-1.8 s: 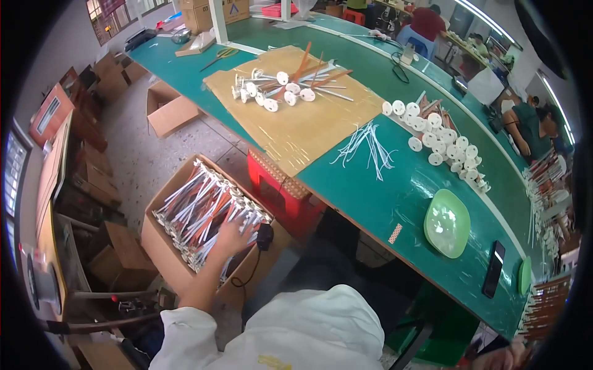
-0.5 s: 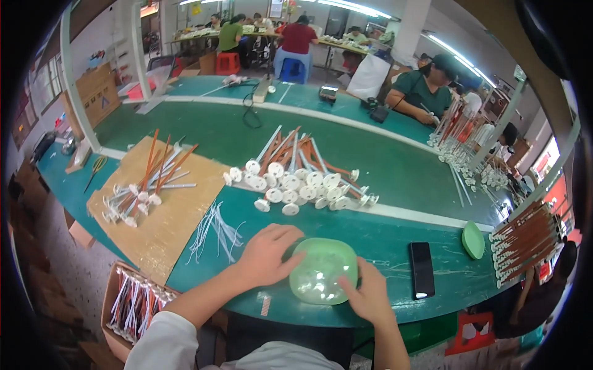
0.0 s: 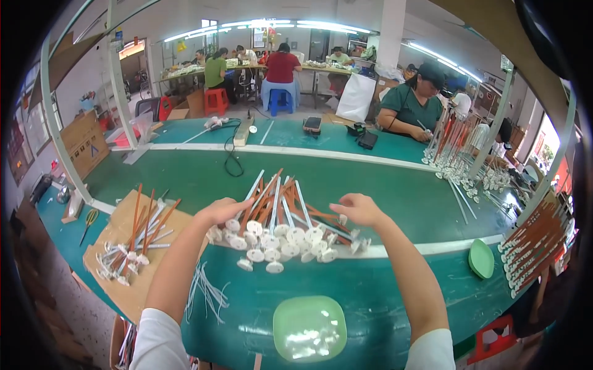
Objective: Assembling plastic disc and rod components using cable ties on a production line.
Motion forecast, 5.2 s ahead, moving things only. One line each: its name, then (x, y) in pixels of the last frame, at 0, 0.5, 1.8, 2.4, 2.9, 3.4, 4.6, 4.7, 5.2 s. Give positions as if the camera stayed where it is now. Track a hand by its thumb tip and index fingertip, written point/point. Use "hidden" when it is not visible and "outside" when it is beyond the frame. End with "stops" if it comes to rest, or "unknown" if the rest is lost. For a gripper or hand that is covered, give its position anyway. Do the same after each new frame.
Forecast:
bundle of LED strips with white discs: (283, 227) (286, 223) (344, 181) (313, 189) (311, 231) (309, 235) stops
LED strip with white disc: hidden hidden hidden hidden hidden hidden (298, 273) (294, 263) (259, 264)
left hand: (253, 202)/(239, 211) (284, 209)/(279, 198) (346, 191)/(346, 158) (323, 196)/(314, 176) (318, 201)/(315, 201) (303, 192)/(285, 186) (319, 318)/(333, 300) (315, 318)/(328, 301) (301, 293)/(302, 287)
right hand: (331, 209)/(343, 205) (278, 215)/(278, 212) (332, 201)/(336, 173) (301, 212)/(310, 181) (305, 211)/(303, 210) (332, 205)/(346, 199) (324, 314)/(325, 312) (319, 314)/(319, 310) (313, 333)/(311, 325)

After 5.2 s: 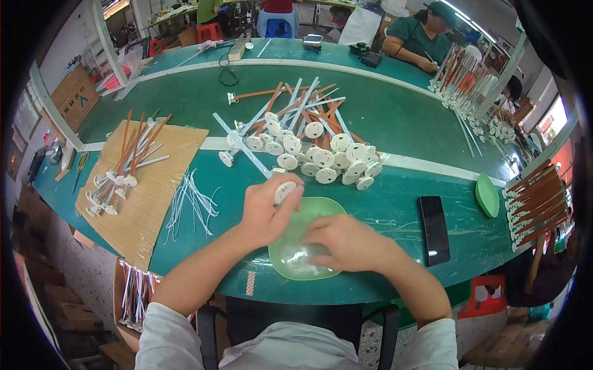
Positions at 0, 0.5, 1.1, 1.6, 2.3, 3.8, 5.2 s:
LED strip with white disc: (252, 156) (278, 166) (277, 166) (266, 163) (265, 162) (178, 109) hidden
left hand: (300, 192)/(302, 185) (316, 225)/(315, 211) (313, 224)/(312, 210) (304, 213)/(298, 197) (310, 225)/(318, 178) (179, 159)/(183, 156) (240, 171)/(244, 172)
right hand: (314, 245)/(312, 236) (327, 225)/(325, 222) (327, 226)/(327, 221) (324, 221)/(323, 215) (332, 221)/(332, 220) (334, 218)/(334, 215) (320, 216)/(328, 206)

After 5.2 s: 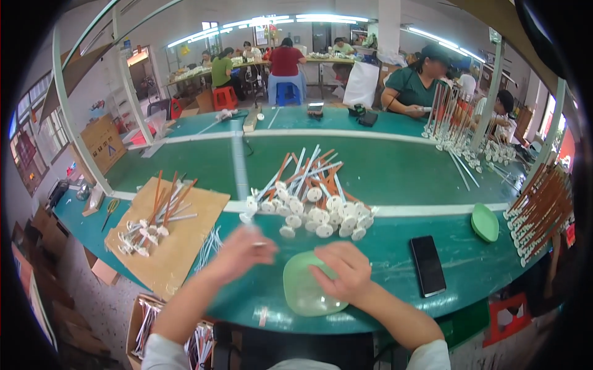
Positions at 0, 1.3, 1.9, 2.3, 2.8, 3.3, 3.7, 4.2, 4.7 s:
LED strip with white disc: (242, 185) (266, 215) (284, 208) (285, 213) (280, 214) (275, 205) (273, 206) (265, 221) (261, 241)
left hand: (254, 232)/(257, 232) (308, 256)/(304, 247) (317, 270)/(302, 258) (317, 270)/(303, 259) (311, 263)/(294, 252) (309, 262)/(295, 252) (307, 262)/(293, 251) (309, 262)/(316, 232) (305, 267)/(318, 243)
right hand: (316, 264)/(319, 255) (326, 293)/(326, 292) (322, 260)/(321, 259) (320, 260)/(320, 258) (320, 260)/(318, 250) (323, 260)/(324, 255) (324, 263)/(324, 260) (330, 261)/(329, 259) (324, 269)/(323, 264)

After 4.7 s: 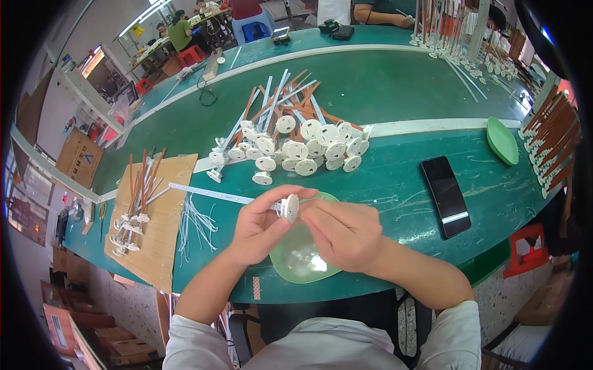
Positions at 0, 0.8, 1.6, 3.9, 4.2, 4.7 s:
LED strip with white disc: (230, 197) (198, 194) (148, 183) stops
LED strip with white disc: hidden hidden hidden (287, 125) (278, 134) (281, 158)
left hand: (285, 220)/(298, 185) (274, 210)/(279, 175) (220, 162)/(208, 149) (284, 225)/(281, 218) (291, 221)/(283, 215) (288, 220)/(287, 205)

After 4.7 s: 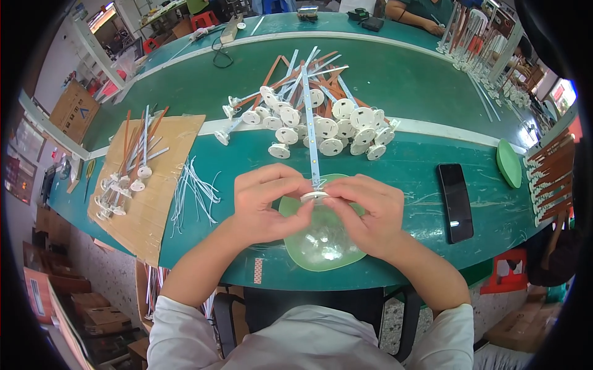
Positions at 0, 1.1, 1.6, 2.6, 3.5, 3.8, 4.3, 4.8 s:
LED strip with white disc: (310, 132) (246, 121) (251, 135) (260, 141) (249, 141) (228, 177) (237, 179) (164, 113)
left hand: (306, 200)/(309, 184) (322, 188)/(320, 174) (318, 196)/(314, 185) (317, 202)/(314, 190) (316, 204)/(318, 170) (315, 220)/(333, 172) (317, 221)/(335, 182) (242, 147)/(245, 140)
right hand: (329, 199)/(328, 189) (331, 234)/(327, 219) (329, 222)/(324, 215) (331, 198)/(331, 190) (338, 199)/(339, 194) (337, 211)/(336, 206) (337, 219)/(333, 206) (334, 195)/(336, 193)

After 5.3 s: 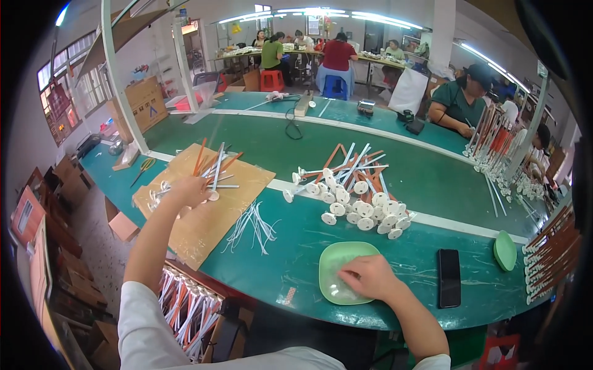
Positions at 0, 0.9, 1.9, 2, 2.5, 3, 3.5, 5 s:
LED strip with white disc: hidden (343, 154) (336, 204) (336, 204) (347, 207) (321, 189) (320, 195) (337, 200)
left hand: (211, 195)/(201, 192) (319, 175)/(325, 174) (351, 261)/(362, 244) (349, 259)/(359, 243) (350, 265)/(357, 251) (349, 235)/(348, 225) (350, 235)/(348, 231) (348, 247)/(346, 236)
right hand: (342, 275)/(345, 274) (341, 275)/(342, 273) (355, 256)/(358, 248) (356, 256)/(358, 248) (359, 258)/(358, 251) (364, 250)/(364, 238) (344, 276)/(342, 269) (358, 255)/(359, 248)

